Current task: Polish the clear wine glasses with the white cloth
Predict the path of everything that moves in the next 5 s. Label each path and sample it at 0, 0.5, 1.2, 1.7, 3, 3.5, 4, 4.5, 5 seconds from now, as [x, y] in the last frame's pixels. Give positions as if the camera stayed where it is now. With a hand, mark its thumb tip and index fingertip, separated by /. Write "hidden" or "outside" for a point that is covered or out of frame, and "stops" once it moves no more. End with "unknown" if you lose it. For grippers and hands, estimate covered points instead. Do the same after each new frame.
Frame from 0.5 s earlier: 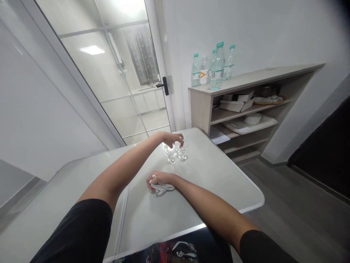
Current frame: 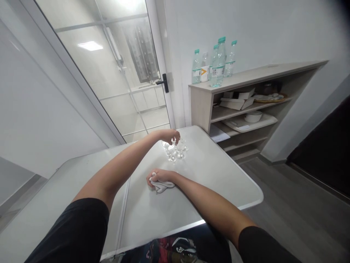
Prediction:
bunch of clear wine glasses: [174, 150] [169, 150] [143, 155] [108, 166] [96, 174] stops
left hand: [171, 144]/[176, 145] [163, 145]/[168, 147] [134, 151]/[139, 151] [98, 162]/[103, 161] [89, 174]/[93, 169] [85, 171]/[95, 165] unknown

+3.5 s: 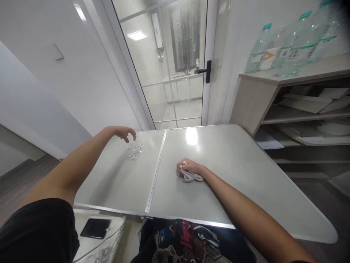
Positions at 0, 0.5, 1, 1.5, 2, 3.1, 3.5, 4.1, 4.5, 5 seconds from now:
white cloth: [190, 176] [190, 176] [189, 176] [190, 175] [189, 176] [188, 173] [188, 173] [188, 173] [188, 173] [187, 159]
clear wine glass: hidden hidden hidden hidden [147, 139] [167, 147] [171, 145] [170, 144] [170, 145] [169, 142]
right hand: [185, 171]/[182, 174] [184, 171]/[181, 174] [184, 171]/[181, 174] [184, 171]/[180, 174] [184, 171]/[180, 173] [184, 164]/[179, 166] [184, 164]/[179, 166] [184, 165]/[179, 167] [184, 165]/[179, 167] [194, 146]/[187, 142]

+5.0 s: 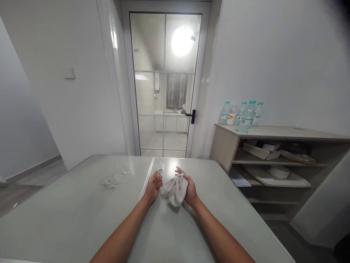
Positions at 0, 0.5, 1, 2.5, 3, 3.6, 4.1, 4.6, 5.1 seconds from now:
white cloth: [176, 191] [179, 195] [182, 199] [177, 188] [177, 188] [177, 188] [179, 187] [171, 188] [173, 185]
clear wine glass: [159, 171] [162, 174] [164, 174] [174, 188] [174, 186] [173, 186] [175, 184] [166, 183] [168, 182]
left hand: [157, 172]/[162, 171] [161, 174]/[164, 171] [163, 175]/[165, 172] [172, 191]/[174, 181] [173, 191]/[174, 181] [175, 190]/[174, 183] [171, 184]/[172, 180] [158, 176]/[157, 183] [159, 176]/[158, 182]

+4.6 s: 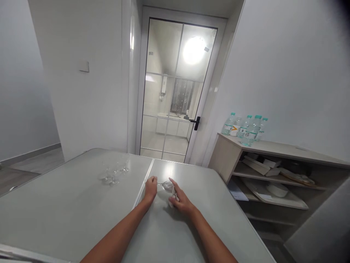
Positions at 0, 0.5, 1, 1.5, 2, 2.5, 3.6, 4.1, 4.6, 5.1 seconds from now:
white cloth: [171, 191] [173, 188] [178, 191] [175, 188] [173, 188] [173, 192] [173, 194] [185, 187] [187, 185] [184, 188]
clear wine glass: [165, 185] [168, 184] [172, 185] [170, 184] [169, 185] [168, 184] [168, 185] [179, 184] stops
left hand: [157, 176]/[156, 183] [159, 177]/[158, 183] [166, 180]/[165, 185] [162, 177]/[160, 184] [160, 177]/[159, 184] [160, 176]/[158, 183] [160, 176]/[159, 182] [171, 186]/[171, 185] [175, 191]/[175, 193] [174, 187]/[171, 185]
right hand: [172, 198]/[171, 179] [174, 193]/[173, 177] [179, 184]/[181, 176] [176, 187]/[176, 179] [173, 188]/[173, 181] [173, 189]/[173, 178] [175, 187]/[175, 178] [188, 179]/[188, 177] stops

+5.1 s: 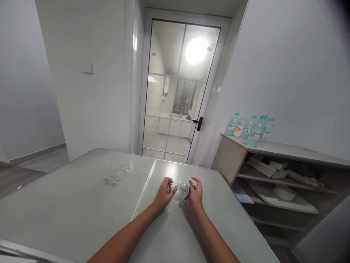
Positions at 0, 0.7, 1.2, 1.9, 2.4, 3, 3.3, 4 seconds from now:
left hand: [176, 188]/[174, 186] [170, 183]/[169, 185] [178, 192]/[175, 197] [176, 188]/[172, 195] [175, 190]/[172, 196] [177, 188]/[175, 196] [176, 193]/[178, 189] [178, 189]/[177, 195]
right hand: [189, 180]/[191, 178] [183, 184]/[186, 177] [192, 179]/[193, 176] [183, 187]/[189, 174] [183, 186]/[187, 173] [188, 182]/[191, 174] stops

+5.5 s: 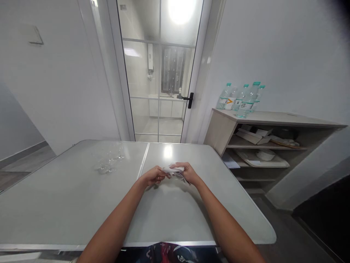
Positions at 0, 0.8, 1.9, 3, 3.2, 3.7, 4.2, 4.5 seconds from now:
white cloth: [176, 172] [180, 167] [174, 163] [172, 168] [172, 168] [170, 174] stops
clear wine glass: [171, 172] [175, 169] [173, 167] [171, 161] [171, 160] [165, 162] stops
right hand: [174, 172]/[171, 170] [178, 166]/[177, 163] [174, 169]/[171, 163] [170, 167]/[170, 162] [169, 167]/[169, 164] [168, 167]/[166, 171] [164, 172]/[165, 174] [167, 169]/[166, 171]

